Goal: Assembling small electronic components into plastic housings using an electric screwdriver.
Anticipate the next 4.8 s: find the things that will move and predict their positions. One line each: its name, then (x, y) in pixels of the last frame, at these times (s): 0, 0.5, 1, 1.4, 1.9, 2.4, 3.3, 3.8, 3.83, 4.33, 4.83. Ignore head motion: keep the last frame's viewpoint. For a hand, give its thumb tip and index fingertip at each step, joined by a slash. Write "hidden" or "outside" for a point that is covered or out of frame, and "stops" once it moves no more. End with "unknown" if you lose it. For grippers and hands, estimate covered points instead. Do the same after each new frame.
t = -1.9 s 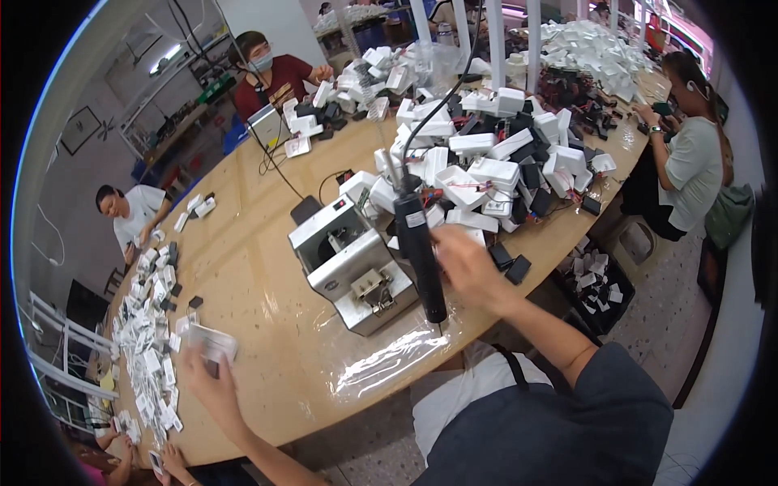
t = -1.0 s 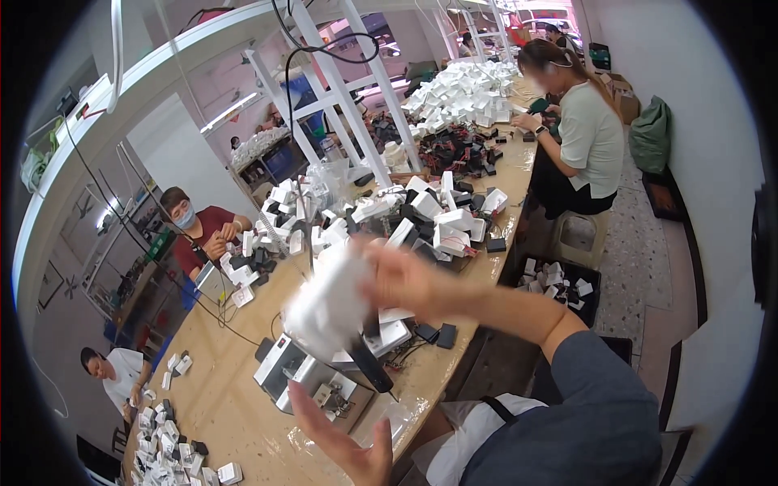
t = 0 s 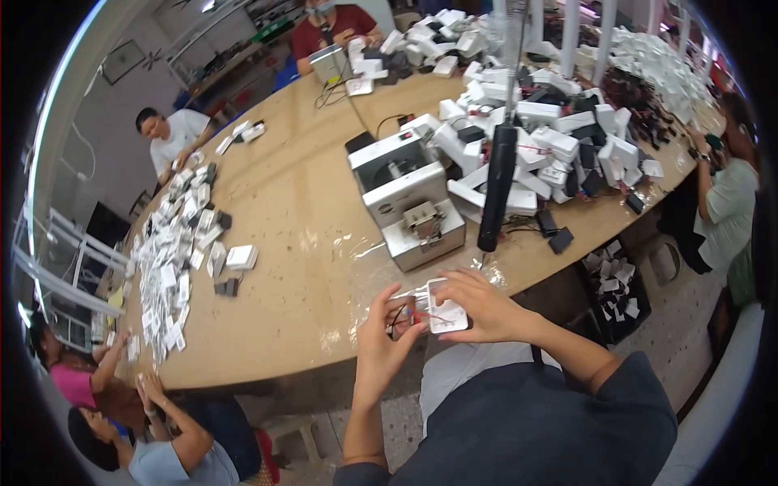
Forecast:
black electric screwdriver: (498, 186) (498, 186) (498, 186) (498, 186) (484, 187) (505, 162) (409, 151) (399, 148) (408, 142) (374, 162) (395, 173)
white plastic housing with wired circuit board: (446, 306) (450, 316) (454, 314) (460, 318) (464, 314) (477, 307) (455, 319) stops
left hand: (420, 322)/(394, 282) (426, 319)/(418, 297) (445, 310)/(443, 294) (456, 309)/(452, 296) (462, 309)/(455, 296) (475, 304)/(469, 291) (455, 315)/(447, 302) stops
right hand: (444, 340)/(441, 304) (462, 346)/(449, 326) (467, 339)/(460, 303) (474, 345)/(461, 294) (480, 185)/(475, 187) (535, 150)/(495, 133) (409, 188)/(407, 134) (389, 197)/(397, 148) (396, 194)/(407, 147) (376, 208)/(384, 157) (407, 210)/(408, 151)

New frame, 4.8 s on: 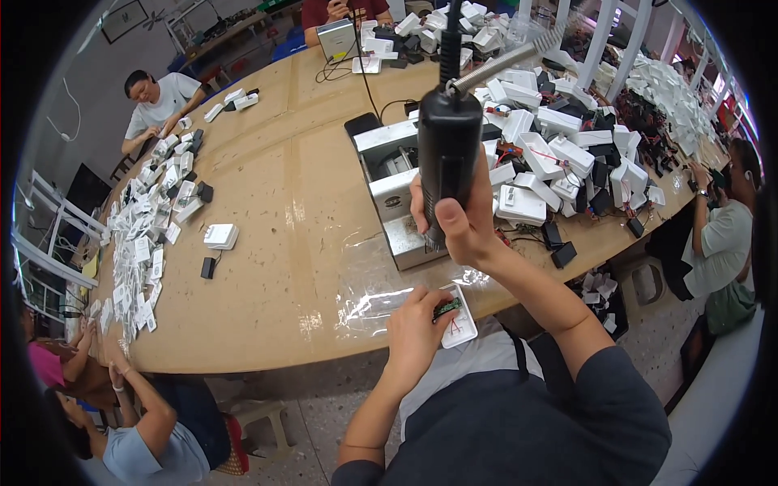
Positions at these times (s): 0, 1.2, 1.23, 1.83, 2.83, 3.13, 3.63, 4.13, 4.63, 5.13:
black electric screwdriver: (447, 160) (490, 239) (491, 239) (492, 265) (526, 217) (522, 199) stops
white plastic housing with wired circuit board: (456, 317) (457, 325) (457, 324) (458, 328) (379, 352) hidden hidden hidden hidden hidden
white plastic housing with wired circuit board: hidden hidden hidden hidden hidden hidden (580, 91) (608, 138) (452, 318) (432, 318)
left hand: (454, 312)/(446, 298) (454, 310)/(448, 297) (454, 310)/(448, 297) (453, 314)/(449, 299) (370, 335)/(367, 317) (193, 258)/(180, 241) (475, 325)/(487, 302) (552, 254)/(533, 176) (388, 348)/(400, 316) (394, 324)/(409, 310)
right hand: (439, 203)/(440, 136) (494, 283)/(464, 204) (495, 284)/(464, 204) (495, 312)/(460, 236) (545, 219)/(506, 185) (537, 194)/(531, 180) (591, 91)/(587, 91) (624, 134)/(583, 113) (484, 320)/(475, 324) (451, 346)/(443, 323)

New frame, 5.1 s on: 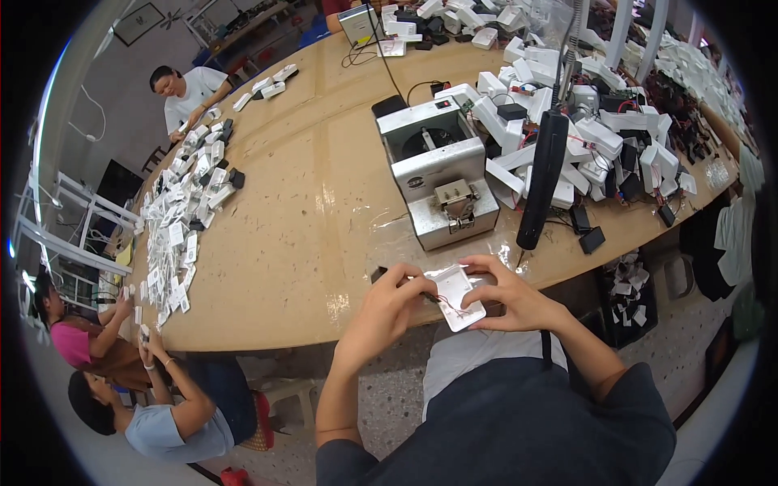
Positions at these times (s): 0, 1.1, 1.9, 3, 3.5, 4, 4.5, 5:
black electric screwdriver: (542, 180) (542, 180) (540, 165) (431, 130) (479, 157) (473, 222) (474, 229) (523, 207)
white plastic housing with wired circuit board: (456, 298) (459, 303) (462, 303) (466, 302) (463, 301) (466, 308) (464, 309) (438, 324)
left hand: (418, 302)/(434, 289) (454, 299)/(450, 283) (463, 296)/(459, 283) (463, 298)/(460, 283) (462, 296)/(458, 282) (461, 298)/(459, 282) (460, 298)/(458, 283) (428, 314)/(427, 298)
right hand: (475, 328)/(467, 303) (471, 330)/(462, 294) (559, 170)/(526, 159) (453, 190)/(433, 140) (496, 207)/(457, 156) (492, 268)/(452, 218) (489, 277)/(449, 225) (539, 237)/(479, 206)

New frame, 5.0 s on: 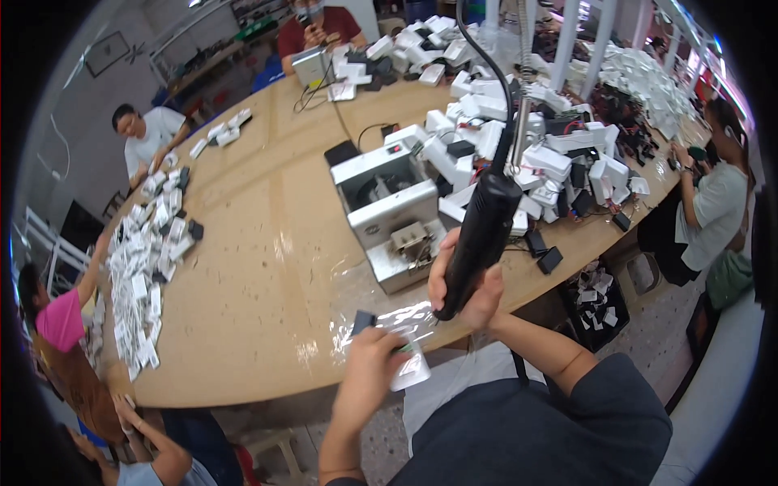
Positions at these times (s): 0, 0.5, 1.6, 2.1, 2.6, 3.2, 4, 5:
black electric screwdriver: (478, 245) (491, 198) stops
white plastic housing with wired circuit board: (408, 363) hidden (200, 289) (200, 289) (200, 289) (200, 289) (200, 289) hidden
left hand: (397, 355)/(393, 340) (205, 267)/(191, 255) (402, 381)/(406, 335) (409, 354)/(393, 319) (422, 339)/(426, 316) (420, 352)/(420, 324) (436, 334)/(432, 324) (442, 329)/(435, 322)
right hand: (497, 272)/(435, 247) (520, 183)/(523, 169) (466, 369)/(458, 343) (448, 364)/(438, 346) (451, 364)/(432, 322) (456, 360)/(435, 341) (457, 360)/(450, 321) (508, 187)/(495, 182)

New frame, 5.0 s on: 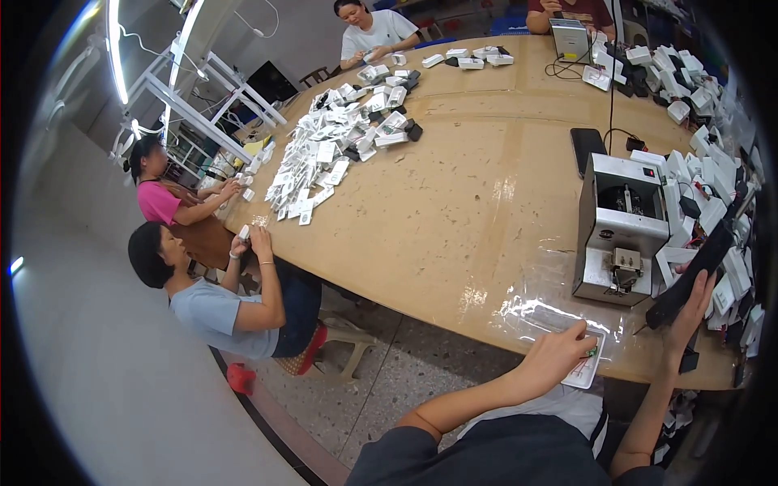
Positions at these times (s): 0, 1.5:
black electric screwdriver: (690, 275) (672, 230)
right hand: (704, 273)/(696, 260) (666, 276)/(639, 192)

